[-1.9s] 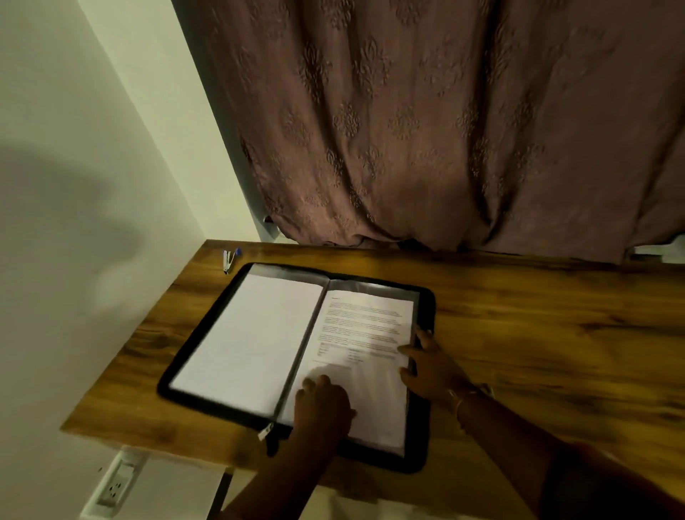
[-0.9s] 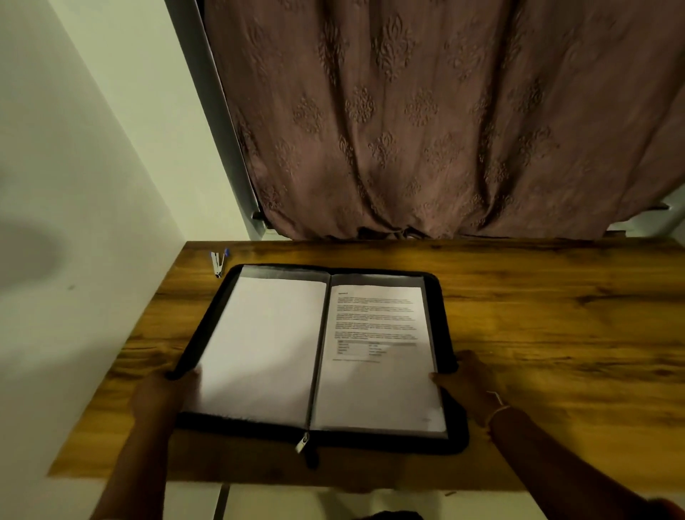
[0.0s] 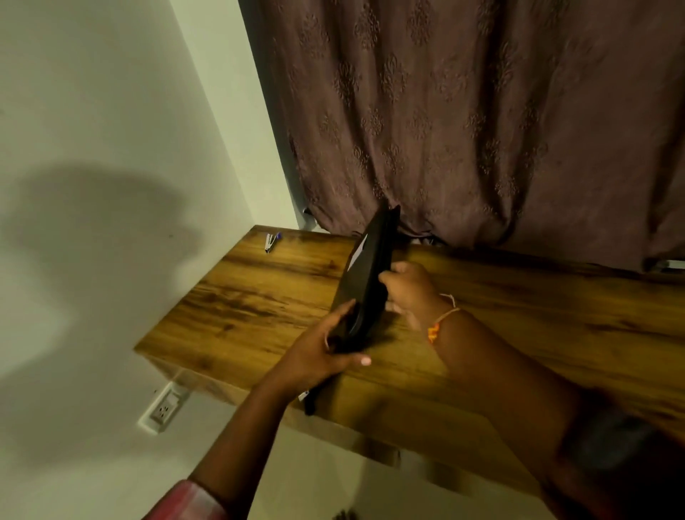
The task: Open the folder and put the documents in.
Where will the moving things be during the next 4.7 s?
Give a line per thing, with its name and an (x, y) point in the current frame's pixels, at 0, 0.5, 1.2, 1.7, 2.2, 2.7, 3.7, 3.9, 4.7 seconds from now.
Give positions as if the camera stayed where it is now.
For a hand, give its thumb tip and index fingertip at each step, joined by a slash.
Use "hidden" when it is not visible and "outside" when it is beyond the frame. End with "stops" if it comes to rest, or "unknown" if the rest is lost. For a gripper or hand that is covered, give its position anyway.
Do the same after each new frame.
black zippered document folder: (361, 284) (374, 280) (427, 226) (465, 260) (466, 268) (440, 263) (438, 254) (431, 253) (362, 249)
left hand: (368, 361)/(353, 302) (365, 320)/(362, 294) (352, 227)/(383, 247) (375, 269)/(377, 246) (360, 266)/(375, 249) (339, 241)/(343, 218) (362, 219)/(350, 207) (364, 223)/(347, 203) (289, 180)/(295, 184)
right hand: (379, 276)/(373, 274) (411, 228)/(405, 227) (378, 274)/(422, 214) (392, 269)/(422, 229) (344, 262)/(345, 242) (331, 222)/(330, 222) (361, 188)/(372, 197) (358, 182)/(366, 192) (297, 169)/(311, 179)

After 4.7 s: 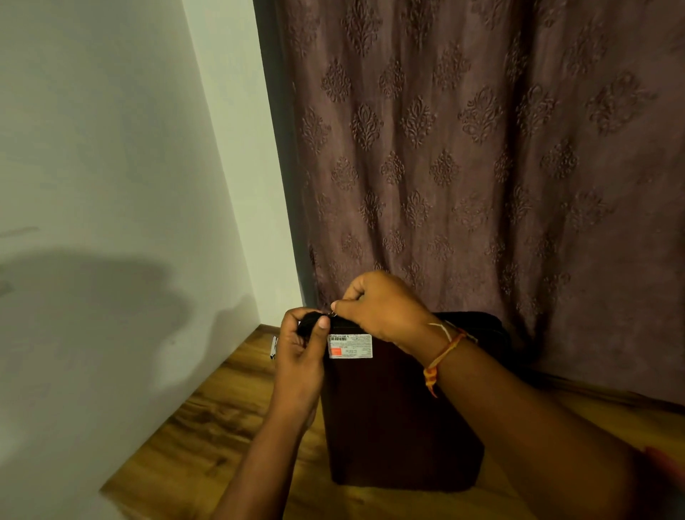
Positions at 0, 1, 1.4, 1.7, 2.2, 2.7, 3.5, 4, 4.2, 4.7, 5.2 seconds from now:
black zippered document folder: (405, 399) (399, 398) (394, 391) (385, 383) (370, 366) (353, 360) (302, 383) (358, 403) (361, 406) (377, 409) (385, 404)
left hand: (325, 317)/(328, 317) (309, 298)/(321, 303) (303, 297)/(317, 301) (283, 292)/(296, 297) (265, 299)/(276, 302) (224, 326)/(207, 323) (270, 335)/(255, 314) (275, 366)/(270, 353) (281, 374)/(273, 355) (395, 390)/(394, 365) (389, 384)/(389, 357)
right hand: (333, 303)/(346, 312) (330, 301)/(332, 304) (322, 295)/(320, 301) (350, 298)/(344, 304) (446, 293)/(437, 291) (396, 287)/(379, 286) (342, 327)/(331, 332) (391, 356)/(385, 366) (402, 363)/(397, 372) (424, 370)/(418, 371) (495, 379)/(488, 374)

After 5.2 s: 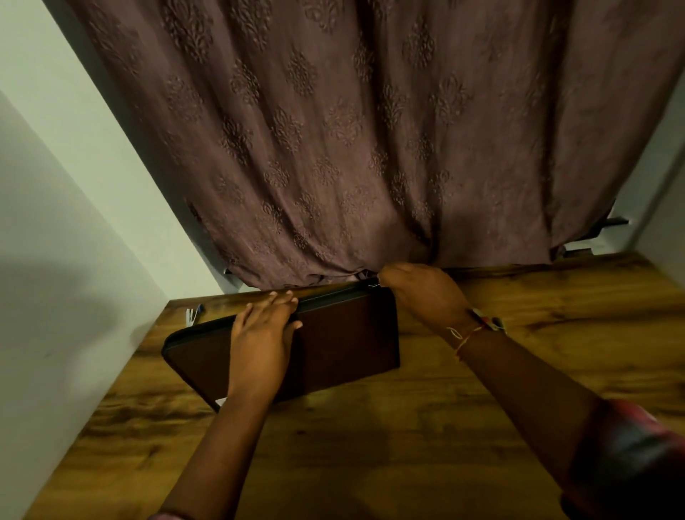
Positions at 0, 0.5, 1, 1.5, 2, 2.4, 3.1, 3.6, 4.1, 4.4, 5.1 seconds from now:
black zippered document folder: (294, 346) (297, 343) (300, 349) (285, 364) (285, 379) (298, 410) (253, 423) (210, 423) (158, 425) (146, 420) (144, 418)
left hand: (295, 326)/(291, 299) (349, 325)/(347, 287) (343, 333)/(345, 309) (335, 355)/(338, 335) (324, 379)/(326, 362) (358, 431)/(352, 406) (268, 476)/(249, 433) (224, 442)/(209, 407) (176, 440)/(157, 411) (164, 434)/(145, 405) (160, 436)/(144, 406)
right hand: (393, 290)/(385, 288) (405, 298)/(401, 299) (408, 322)/(409, 325) (399, 365)/(400, 365) (397, 370)/(394, 369) (380, 391)/(371, 386) (321, 387)/(328, 376) (256, 402)/(271, 359) (203, 398)/(216, 356) (188, 352)/(206, 333) (198, 315)/(208, 311)

